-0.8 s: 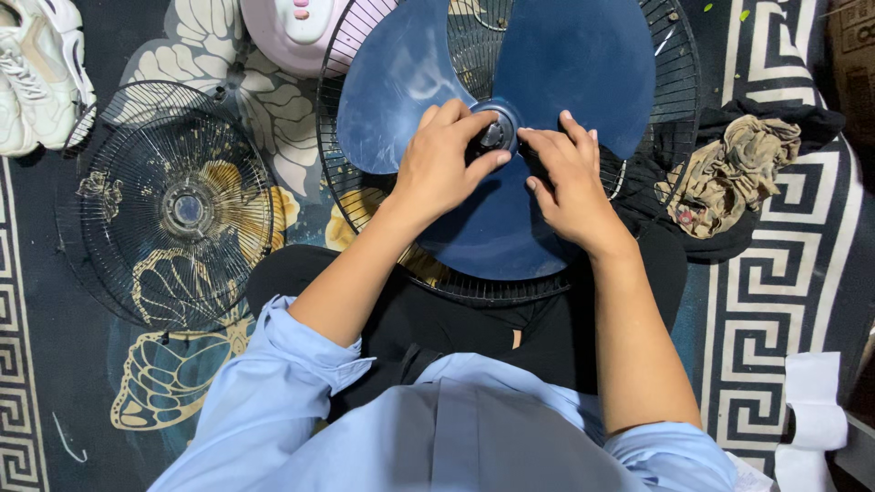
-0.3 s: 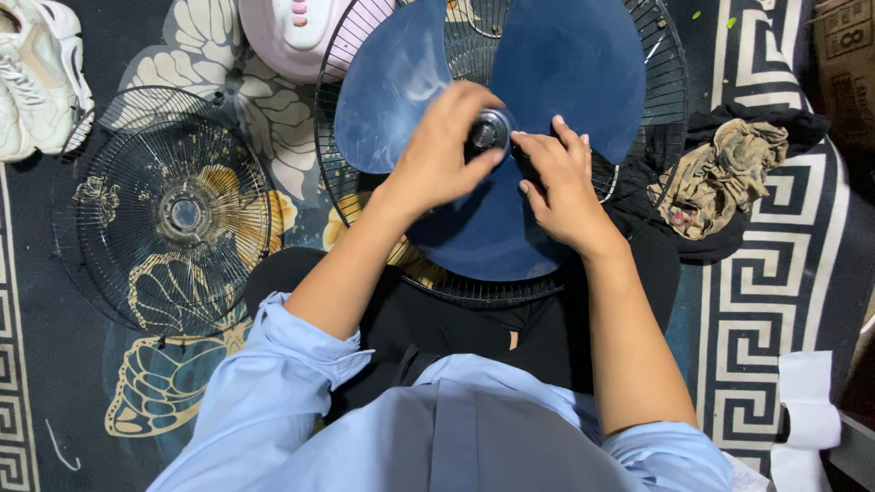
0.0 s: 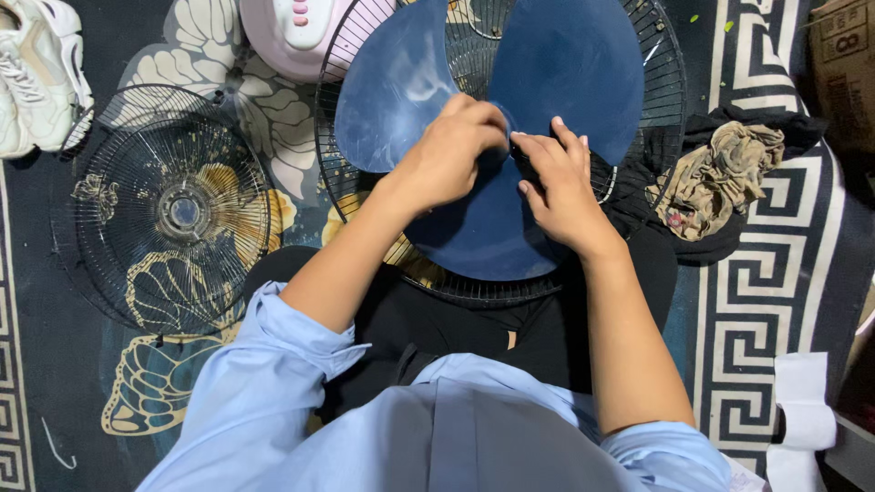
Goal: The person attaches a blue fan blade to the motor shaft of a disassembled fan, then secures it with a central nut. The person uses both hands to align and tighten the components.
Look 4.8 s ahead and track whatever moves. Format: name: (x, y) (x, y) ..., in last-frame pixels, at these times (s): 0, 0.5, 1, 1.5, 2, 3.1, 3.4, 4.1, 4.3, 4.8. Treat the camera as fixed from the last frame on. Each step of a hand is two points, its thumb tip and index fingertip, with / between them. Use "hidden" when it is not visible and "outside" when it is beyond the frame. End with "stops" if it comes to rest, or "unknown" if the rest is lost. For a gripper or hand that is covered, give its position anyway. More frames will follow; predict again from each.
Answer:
left hand: (484, 160)/(503, 132) (483, 154)/(506, 129) (490, 154)/(498, 119) (492, 145)/(486, 112) (495, 145)/(484, 113) (484, 147)/(513, 130) (494, 153)/(491, 117) (492, 183)/(456, 87) (488, 181)/(439, 92) (477, 175)/(431, 91)
right hand: (523, 188)/(515, 137) (524, 188)/(516, 137) (525, 188)/(517, 136) (524, 187)/(516, 136) (525, 188)/(516, 136) (525, 191)/(517, 141) (524, 192)/(516, 141) (515, 162)/(510, 136) (482, 154)/(484, 119) (471, 167)/(505, 133)

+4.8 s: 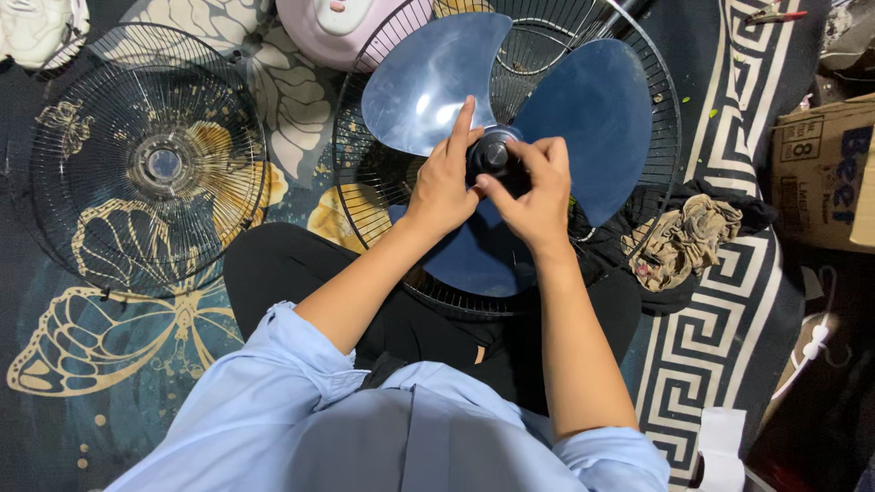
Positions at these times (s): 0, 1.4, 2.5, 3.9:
black central fan nut: (492, 156) (500, 149) (497, 184) (496, 141)
left hand: (483, 188)/(465, 99) (500, 173)/(491, 118) (475, 184)/(482, 175) (483, 154)/(493, 126)
right hand: (485, 178)/(521, 154) (510, 180)/(523, 146) (505, 199)/(506, 178) (492, 152)/(513, 130)

